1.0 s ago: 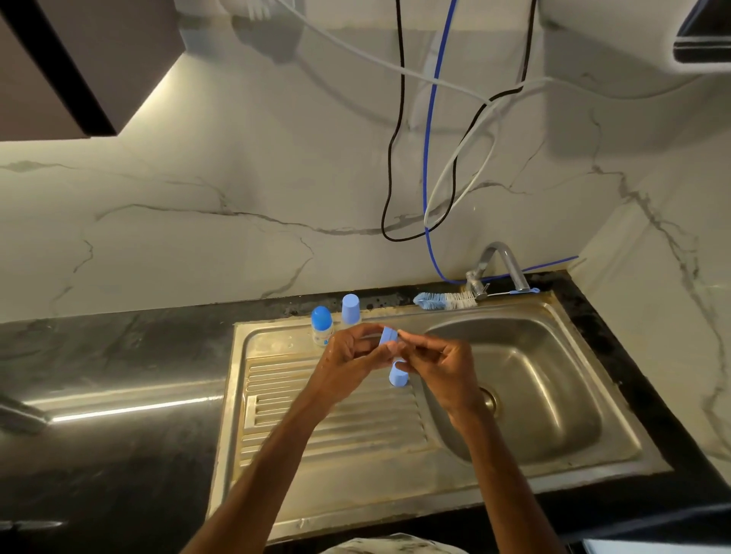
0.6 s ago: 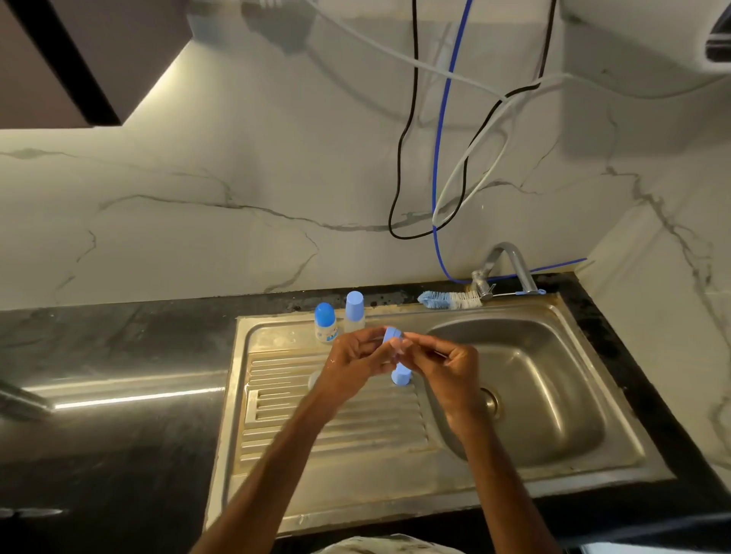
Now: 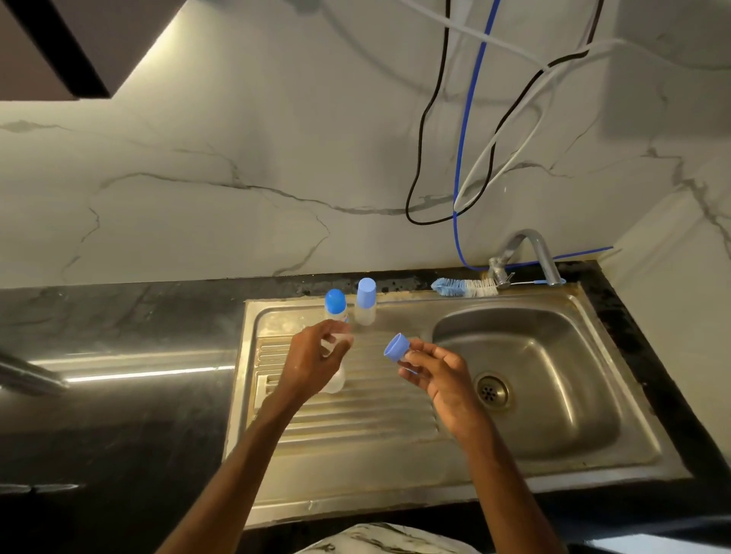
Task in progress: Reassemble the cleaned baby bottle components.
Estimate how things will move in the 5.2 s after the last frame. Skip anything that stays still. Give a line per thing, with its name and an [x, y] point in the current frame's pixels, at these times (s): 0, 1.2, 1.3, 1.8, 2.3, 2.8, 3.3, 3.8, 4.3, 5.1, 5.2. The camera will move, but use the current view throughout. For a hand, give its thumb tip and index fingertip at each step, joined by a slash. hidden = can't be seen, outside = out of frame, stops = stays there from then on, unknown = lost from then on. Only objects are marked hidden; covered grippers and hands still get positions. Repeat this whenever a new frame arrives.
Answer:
blue screw ring with clear nipple: [397, 348] [412, 355] [416, 360] [428, 370] [428, 372] [421, 369] [416, 379] [396, 376] [375, 359] [387, 362] [388, 361]
clear baby bottle body: [333, 372] [375, 351] [381, 353] [392, 358] [392, 359] [388, 356] [384, 358] [371, 381] [357, 368] [369, 371] [370, 370]
light blue bottle cap: [413, 368] [413, 368] [413, 368] [413, 368] [413, 368] [413, 368] [413, 368] [413, 368] [412, 363] [406, 352] [408, 351]
left hand: [350, 338]/[346, 326] [362, 340]/[364, 321] [369, 341]/[368, 318] [379, 345]/[381, 315] [381, 346]/[383, 314] [377, 339]/[381, 313] [374, 345]/[385, 319] [384, 404]/[389, 363] [374, 384]/[365, 361] [387, 385]/[381, 346] [387, 384]/[383, 343]
right hand: [408, 357]/[407, 346] [403, 370]/[411, 342] [409, 365]/[413, 345] [435, 340]/[429, 351] [433, 349]/[422, 355] [427, 345]/[405, 382] [418, 357]/[404, 368] [389, 377]/[397, 367] [410, 380]/[407, 354] [407, 352]/[407, 341] [406, 353]/[410, 340]

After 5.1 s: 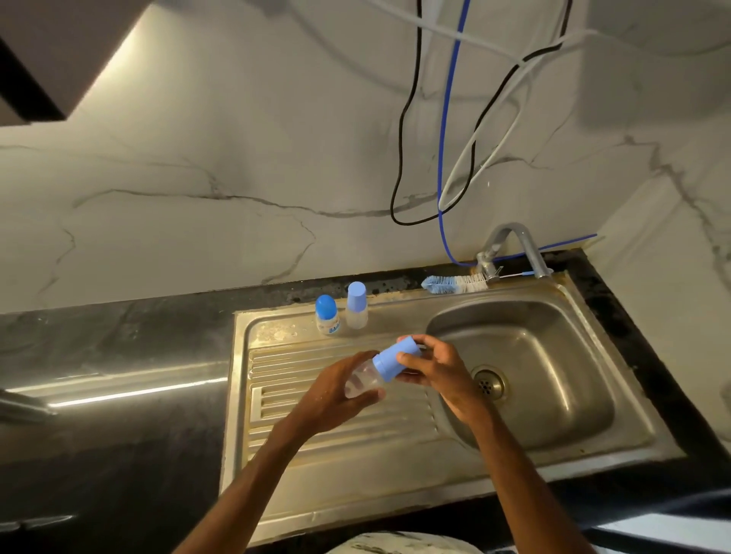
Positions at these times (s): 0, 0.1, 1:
blue screw ring with clear nipple: [382, 367] [382, 366] [404, 320]
clear baby bottle body: [363, 378] [364, 377] [389, 330]
light blue bottle cap: [400, 355] [402, 354] [423, 313]
left hand: [382, 391]/[375, 351] [383, 390]/[377, 348] [398, 357]/[392, 310]
right hand: [400, 356]/[401, 344] [400, 357]/[403, 343] [406, 326]/[422, 311]

